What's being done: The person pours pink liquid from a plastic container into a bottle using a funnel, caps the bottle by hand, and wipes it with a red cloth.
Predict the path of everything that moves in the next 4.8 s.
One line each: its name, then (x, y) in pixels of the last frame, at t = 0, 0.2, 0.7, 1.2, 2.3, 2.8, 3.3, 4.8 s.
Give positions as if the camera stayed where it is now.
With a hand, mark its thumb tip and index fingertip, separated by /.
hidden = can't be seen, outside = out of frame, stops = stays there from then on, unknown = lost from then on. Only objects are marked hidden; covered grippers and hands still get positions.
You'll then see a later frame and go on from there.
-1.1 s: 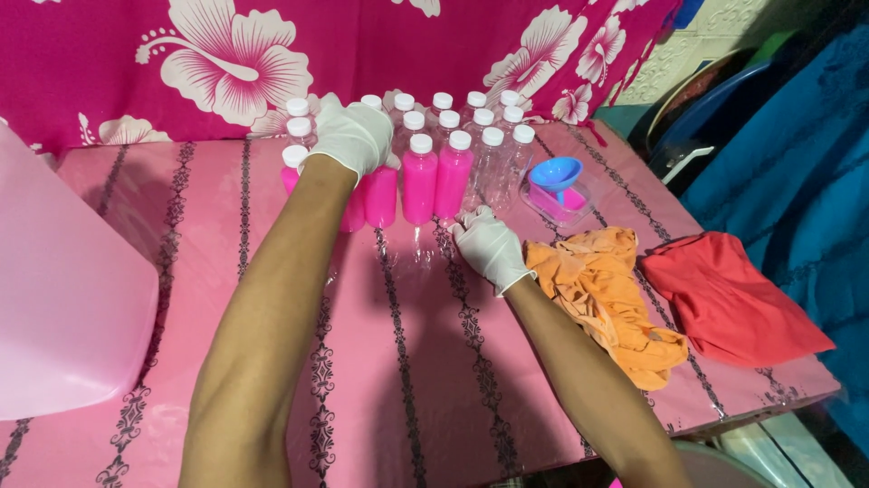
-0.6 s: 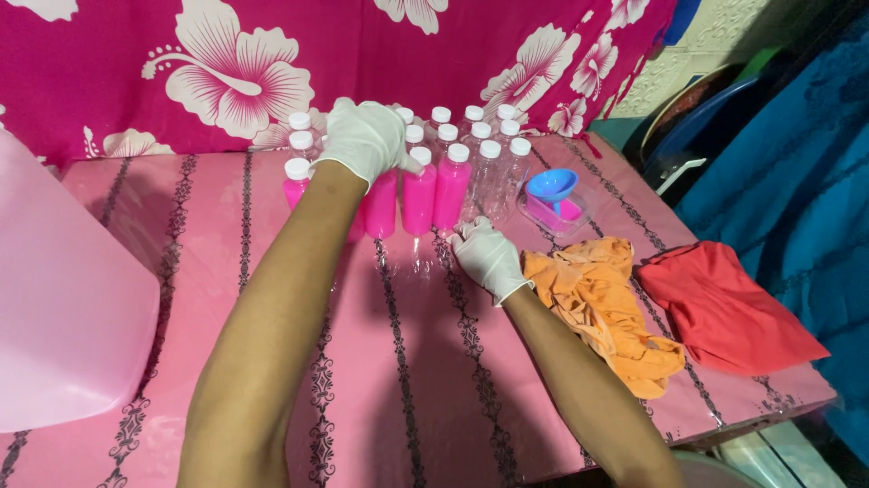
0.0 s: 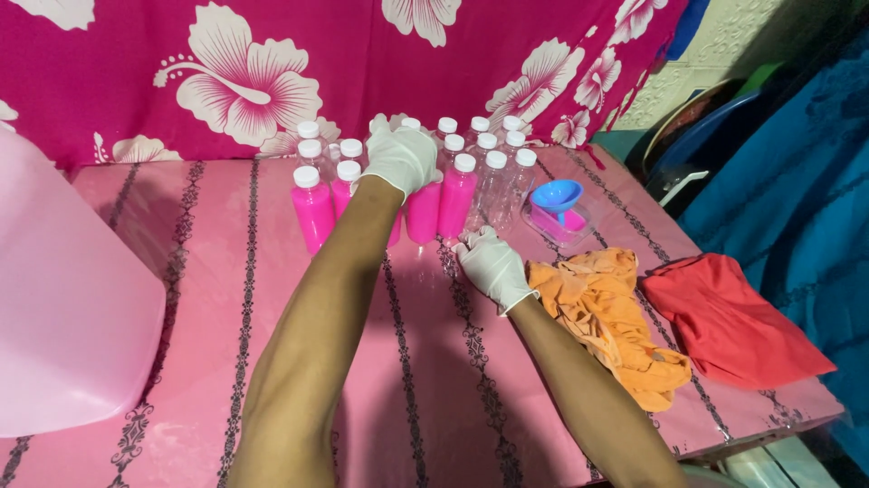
clear empty plastic bottle: (487, 195) (487, 195) (487, 195) (487, 195) (487, 195) (485, 198) (484, 188) (414, 306)
white bottle cap: (496, 159) (496, 159) (496, 159) (496, 159) (496, 159) hidden hidden (430, 276)
left hand: (429, 167)/(423, 149) (425, 172)/(422, 149) (423, 172)/(422, 143) (436, 155)/(437, 139) (475, 163)/(459, 148) (515, 172)/(496, 154) (522, 147)/(485, 144) (428, 309)/(406, 266)
right hand: (461, 245)/(462, 242) (461, 245)/(462, 243) (462, 243)/(462, 242) (461, 242)/(461, 240) (460, 239)/(465, 243) (463, 239)/(463, 244) (456, 247)/(466, 259) (416, 280)/(423, 290)

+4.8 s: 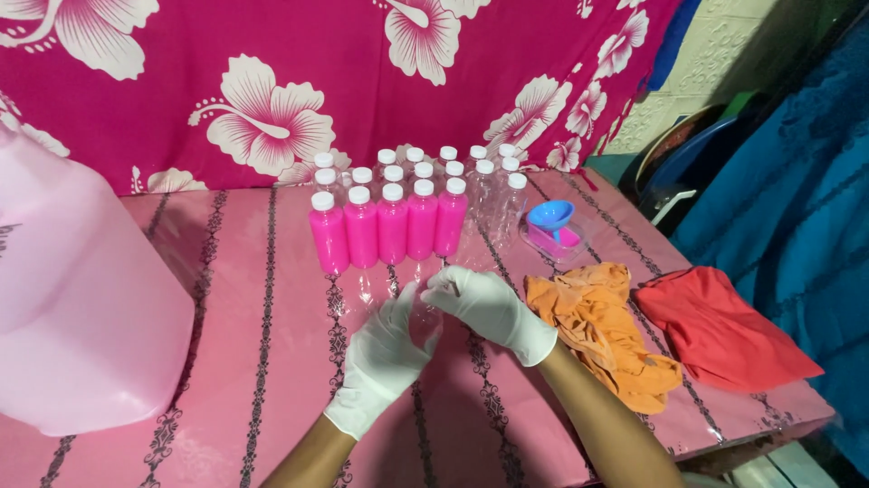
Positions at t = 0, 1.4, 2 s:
clear empty plastic bottle: (424, 319) (436, 330) (405, 304)
left hand: (436, 322)/(416, 283) (452, 341)/(422, 294) (420, 312)/(386, 273)
right hand: (425, 293)/(431, 302) (429, 307)/(456, 329) (498, 201)/(504, 201)

